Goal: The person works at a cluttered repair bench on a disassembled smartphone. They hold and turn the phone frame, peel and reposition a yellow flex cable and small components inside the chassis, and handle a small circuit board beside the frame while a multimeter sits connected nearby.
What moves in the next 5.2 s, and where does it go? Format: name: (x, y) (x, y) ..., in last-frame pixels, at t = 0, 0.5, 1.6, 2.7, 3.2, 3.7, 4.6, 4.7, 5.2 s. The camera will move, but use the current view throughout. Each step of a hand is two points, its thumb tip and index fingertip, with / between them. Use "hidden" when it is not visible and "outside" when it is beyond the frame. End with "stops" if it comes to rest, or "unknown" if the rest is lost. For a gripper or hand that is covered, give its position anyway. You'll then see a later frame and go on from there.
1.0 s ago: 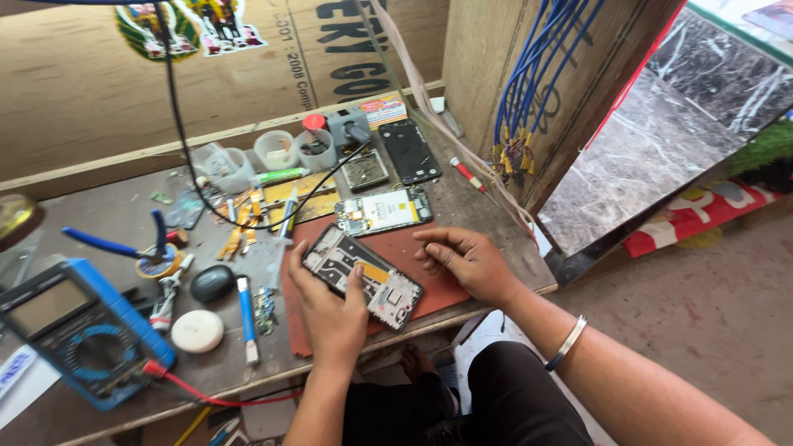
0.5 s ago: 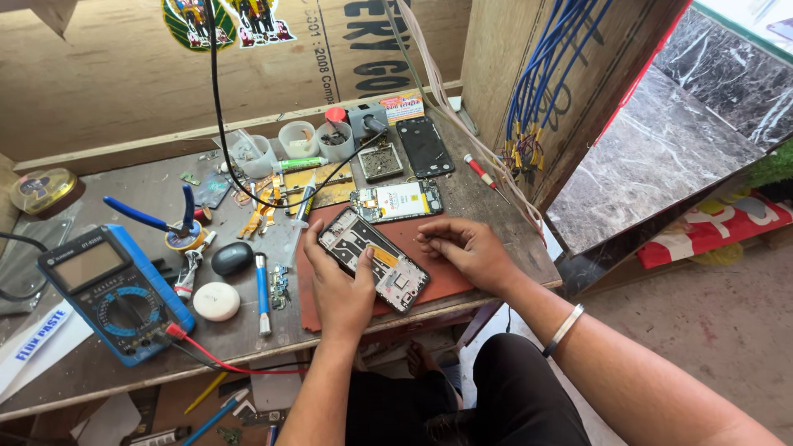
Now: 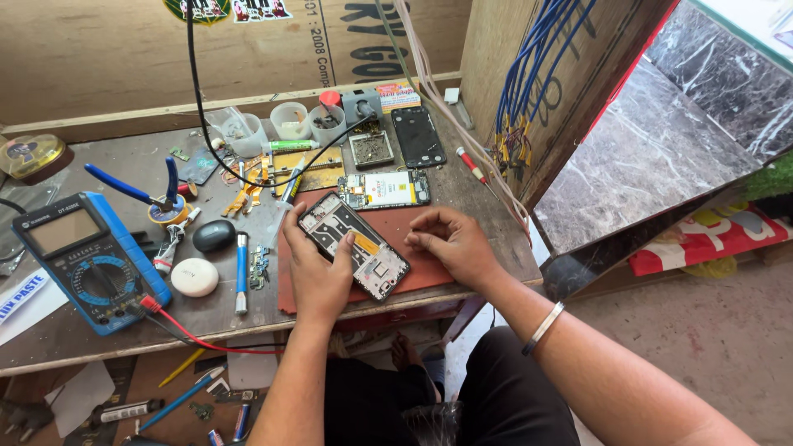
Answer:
smartphone frame with yellow flex cable: (354, 245) (353, 248) (298, 258) (347, 257) (353, 258) (348, 266) stops
small circuit board with silver shields: hidden hidden (360, 265) (387, 228) stops
left hand: (348, 238)/(302, 206) (348, 240)/(303, 207) (277, 243)/(252, 217) (333, 240)/(296, 210) (337, 239)/(312, 218) (346, 268)/(321, 242) (397, 311)/(387, 281) stops
right hand: (409, 233)/(407, 224) (419, 232)/(415, 229) (427, 238)/(404, 233) (405, 241)/(404, 211) (436, 232)/(420, 223) (420, 255)/(411, 249) (416, 276)/(410, 268) stops

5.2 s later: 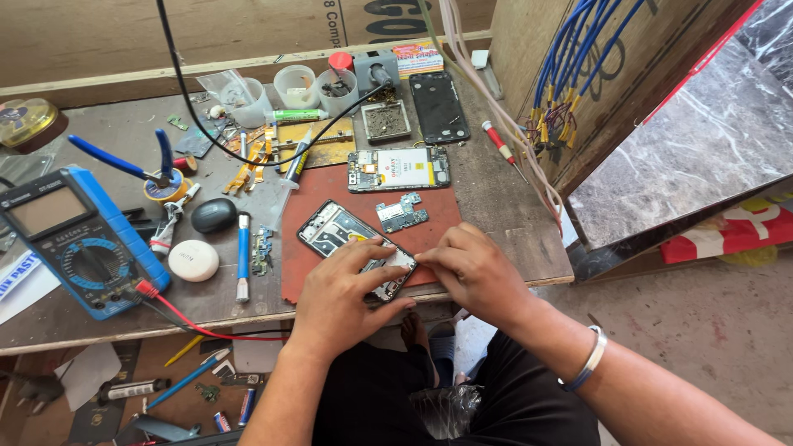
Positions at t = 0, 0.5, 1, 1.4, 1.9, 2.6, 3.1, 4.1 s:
right hand: (432, 268)/(423, 258) (430, 264)/(422, 255) (431, 265)/(421, 254) (430, 260)/(421, 254) (431, 259)/(418, 253) (422, 253)/(417, 247) stops

